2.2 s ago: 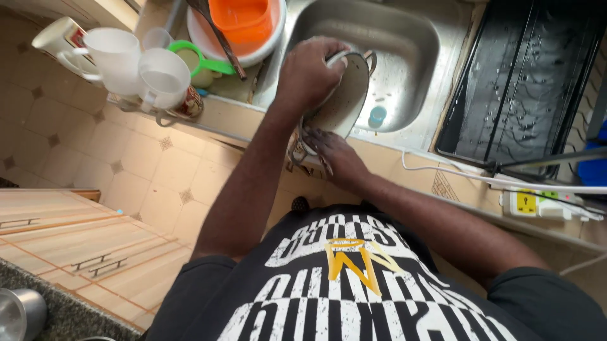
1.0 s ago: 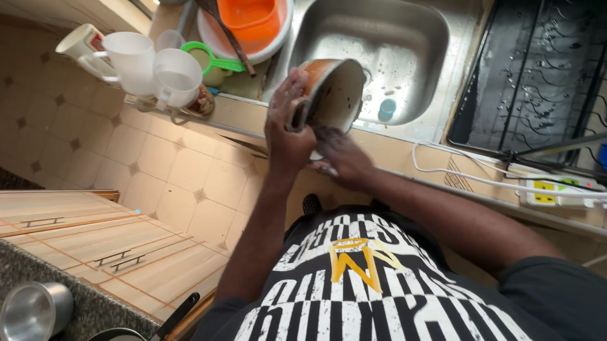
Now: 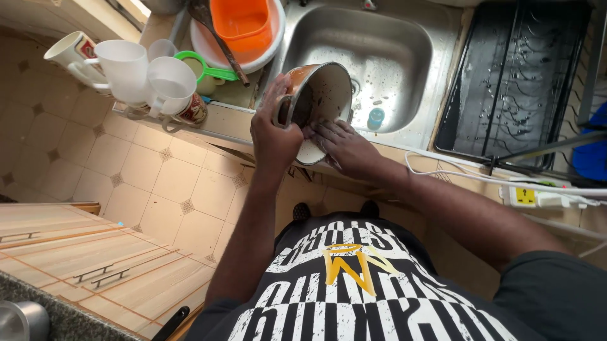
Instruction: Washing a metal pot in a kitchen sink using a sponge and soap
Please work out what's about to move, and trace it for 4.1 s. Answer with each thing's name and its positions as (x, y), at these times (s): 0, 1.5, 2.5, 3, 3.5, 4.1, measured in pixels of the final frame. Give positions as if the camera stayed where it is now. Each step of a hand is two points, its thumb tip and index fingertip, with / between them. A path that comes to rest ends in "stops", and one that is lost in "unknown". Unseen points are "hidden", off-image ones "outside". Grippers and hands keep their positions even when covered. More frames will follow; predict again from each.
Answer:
two-handled metal pot: (318, 109) (331, 107) (302, 122) (299, 130) stops
pink scrubbing sponge: hidden hidden (319, 125) (294, 137) (285, 123) (286, 134)
left hand: (289, 122)/(284, 72) (303, 99)/(327, 67) (265, 125)/(263, 89) (261, 134)/(257, 107) (269, 129)/(268, 104) (264, 131)/(266, 108)
right hand: (325, 160)/(314, 137) (320, 164)/(324, 147) (322, 153)/(330, 142) (310, 155)/(308, 145) (294, 123)/(293, 126) (297, 141)/(296, 144)

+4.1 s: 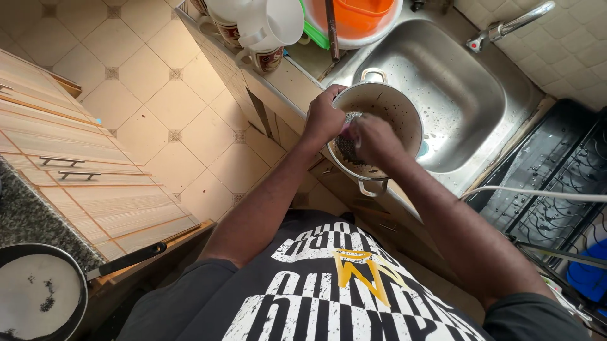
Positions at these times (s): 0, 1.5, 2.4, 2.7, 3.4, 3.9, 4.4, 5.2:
pink scrubbing sponge: (350, 126) hidden (363, 125) (347, 151) (340, 154) hidden hidden (361, 133)
right hand: (358, 139)/(354, 140) (342, 126)/(342, 123) (364, 129)/(367, 130) (355, 170)/(352, 165) (353, 166)/(356, 165) (334, 127)/(337, 129) (378, 129)/(380, 132) (368, 145)/(373, 146)

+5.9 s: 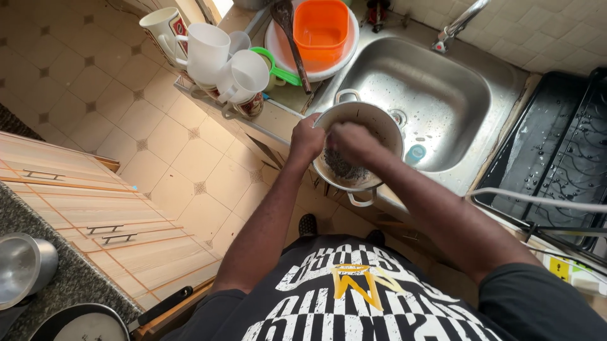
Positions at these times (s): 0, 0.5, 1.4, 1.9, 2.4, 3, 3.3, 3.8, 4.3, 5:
two-handled metal pot: (356, 147) (356, 146) (359, 146) (361, 148) (362, 147) (360, 133) (378, 134) (382, 146) stops
pink scrubbing sponge: (334, 137) (333, 135) (363, 163) (441, 130) (448, 136) (446, 138) (443, 144) (449, 128) (450, 131) (436, 125)
left hand: (318, 132)/(325, 116) (317, 132)/(323, 117) (317, 135)/(317, 118) (374, 212)/(376, 188) (359, 193)/(363, 194) (337, 152)/(343, 162) (347, 152)/(352, 169) (349, 155)/(358, 160) stops
right hand: (332, 150)/(336, 147) (336, 144)/(341, 143) (366, 165)/(369, 167) (449, 122)/(445, 121) (450, 137)/(447, 123) (444, 136)/(445, 124) (442, 143)/(447, 127) (453, 123)/(451, 111) (449, 123)/(456, 115) (444, 129)/(456, 114)

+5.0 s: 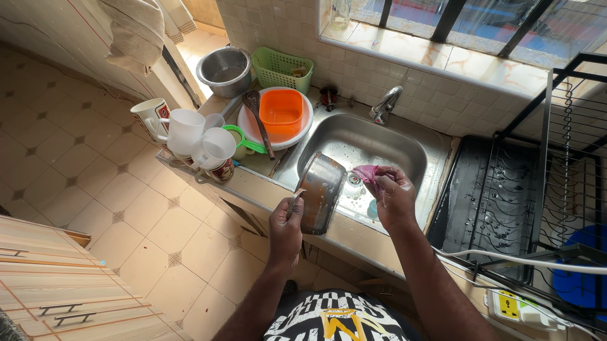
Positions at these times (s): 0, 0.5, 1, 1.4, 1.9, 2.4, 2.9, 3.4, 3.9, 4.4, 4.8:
two-handled metal pot: (321, 193) (320, 194) (323, 196) (334, 199) (324, 200) (319, 198) (328, 198) (326, 198) (326, 194) (325, 198) (331, 196)
pink scrubbing sponge: (368, 176) (365, 181) (367, 181) (359, 153) (334, 177) (331, 174) (330, 157) hidden hidden hidden (323, 157)
left hand: (297, 200)/(304, 209) (296, 201)/(303, 209) (302, 204)/(308, 214) (314, 210)/(319, 220) (313, 209)/(318, 218) (315, 208)/(319, 224) (319, 206)/(319, 221) (322, 206)/(318, 217) (324, 203)/(319, 213) stops
right hand: (375, 179)/(382, 167) (366, 180)/(381, 184) (365, 178)/(385, 179) (362, 160)/(369, 168) (324, 197)/(332, 187) (332, 185)/(334, 176) (334, 156)/(327, 155) (328, 155)/(319, 155) (325, 158)/(320, 152) (320, 153)/(321, 147) (326, 148)/(322, 157)

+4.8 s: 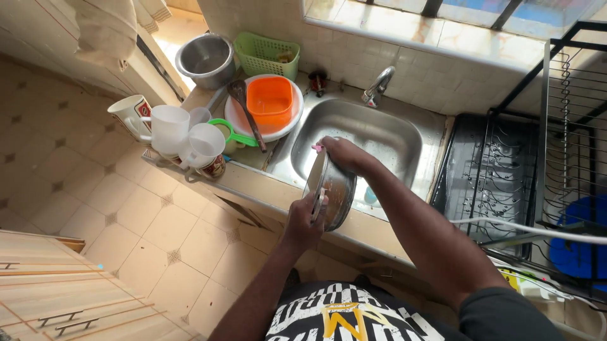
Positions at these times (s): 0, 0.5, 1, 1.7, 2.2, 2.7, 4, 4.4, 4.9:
two-handled metal pot: (331, 189) (330, 183) (332, 163) (314, 158) (305, 173) (301, 171) (330, 181) stops
pink scrubbing sponge: (319, 148) (326, 137) hidden hidden hidden hidden (370, 128) (354, 131) (361, 136)
left hand: (326, 194)/(322, 206) (333, 168)/(330, 185) (333, 153)/(334, 170) (297, 164)/(307, 150) (278, 168)/(287, 159) (285, 169)/(302, 160) (287, 172)/(296, 148) (285, 167)/(300, 143) (308, 168)/(321, 160)
right hand: (321, 139)/(317, 148) (331, 142)/(328, 132) (330, 185)/(330, 158) (309, 191)/(305, 163) (318, 210)/(311, 197) (297, 198)/(290, 170) (374, 144)/(365, 130) (357, 133)/(336, 125) (323, 179)/(307, 163)

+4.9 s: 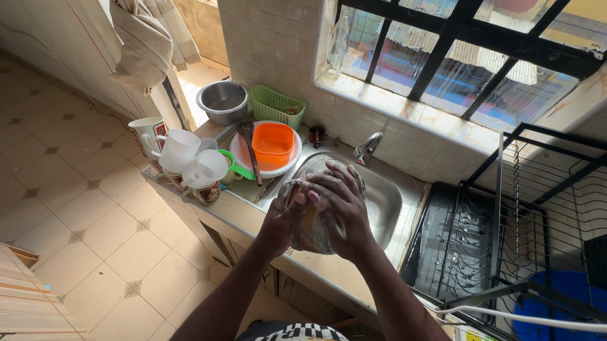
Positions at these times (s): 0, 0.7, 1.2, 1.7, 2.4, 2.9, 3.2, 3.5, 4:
two-handled metal pot: (317, 204) (331, 204) (323, 211) (325, 220) (324, 216) (339, 238) (328, 228) (317, 201) (303, 210)
pink scrubbing sponge: (350, 171) (357, 178) (356, 184) (351, 187) (365, 198) (359, 197) (355, 196) (313, 222) (303, 253)
left hand: (303, 190)/(315, 187) (330, 220)/(318, 241) (339, 242)/(330, 248) (341, 249)/(322, 258) (345, 255)/(328, 258) (342, 289)/(334, 286) (338, 258)/(335, 265) (308, 223)/(309, 242) (286, 197)/(290, 220)
right hand: (316, 197)/(305, 183) (352, 191)/(359, 165) (357, 196)/(348, 186) (356, 193)/(341, 197) (366, 203)/(356, 184) (367, 203)/(357, 200) (358, 207)/(349, 190) (314, 230)/(318, 205) (307, 254)/(306, 234)

